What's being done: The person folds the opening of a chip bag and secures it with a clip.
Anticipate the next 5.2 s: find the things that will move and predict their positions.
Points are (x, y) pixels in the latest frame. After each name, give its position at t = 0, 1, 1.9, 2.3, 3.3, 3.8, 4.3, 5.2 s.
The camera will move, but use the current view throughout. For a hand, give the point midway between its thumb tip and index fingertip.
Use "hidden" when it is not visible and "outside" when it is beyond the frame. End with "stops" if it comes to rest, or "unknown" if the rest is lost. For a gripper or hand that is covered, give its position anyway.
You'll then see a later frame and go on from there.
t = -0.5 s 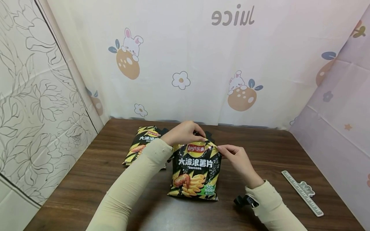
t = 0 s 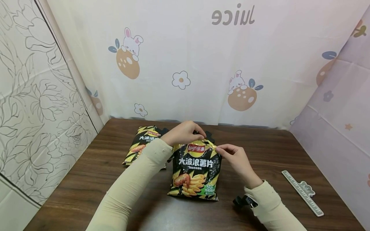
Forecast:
right hand: (222, 149) (221, 150) (234, 152) (258, 150) (303, 167) unknown

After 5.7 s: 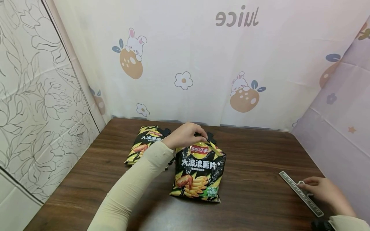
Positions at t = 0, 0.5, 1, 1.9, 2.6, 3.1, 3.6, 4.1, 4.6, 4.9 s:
long piano-key patterned clip: (301, 192) (299, 190) (289, 178) (261, 152) (238, 143) (228, 144) (225, 150) (222, 151) (219, 150) (217, 149)
right hand: (309, 184) (308, 183) (300, 172) (271, 146) (248, 139) (239, 141) (235, 146) (231, 146) (227, 145) (225, 143)

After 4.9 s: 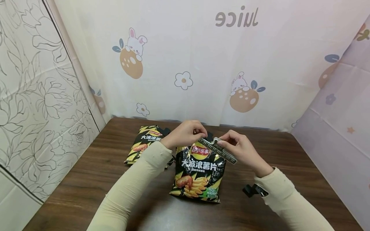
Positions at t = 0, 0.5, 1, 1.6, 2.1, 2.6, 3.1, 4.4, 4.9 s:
left hand: (212, 137) (212, 137) (199, 131) (188, 136) (191, 156) (192, 167) (191, 167) (192, 168) (196, 166)
right hand: (225, 143) (224, 142) (224, 142) (224, 141) (224, 141) (223, 140) (225, 138) (221, 164) (223, 167)

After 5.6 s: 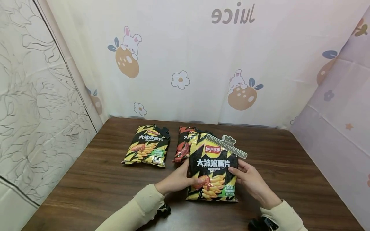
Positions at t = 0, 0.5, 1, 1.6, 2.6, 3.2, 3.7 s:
large black and yellow Lay's chip bag: (213, 167) (224, 167) (232, 164) (241, 160) (247, 153) (245, 151) (245, 150)
long piano-key patterned clip: (227, 144) (237, 144) (247, 143) (255, 140) (260, 134) (256, 133) (254, 133)
left hand: (203, 167) (215, 169) (221, 168) (228, 167) (236, 175) (239, 175) (239, 174)
right hand: (235, 163) (247, 163) (254, 162) (264, 159) (269, 149) (269, 147) (270, 146)

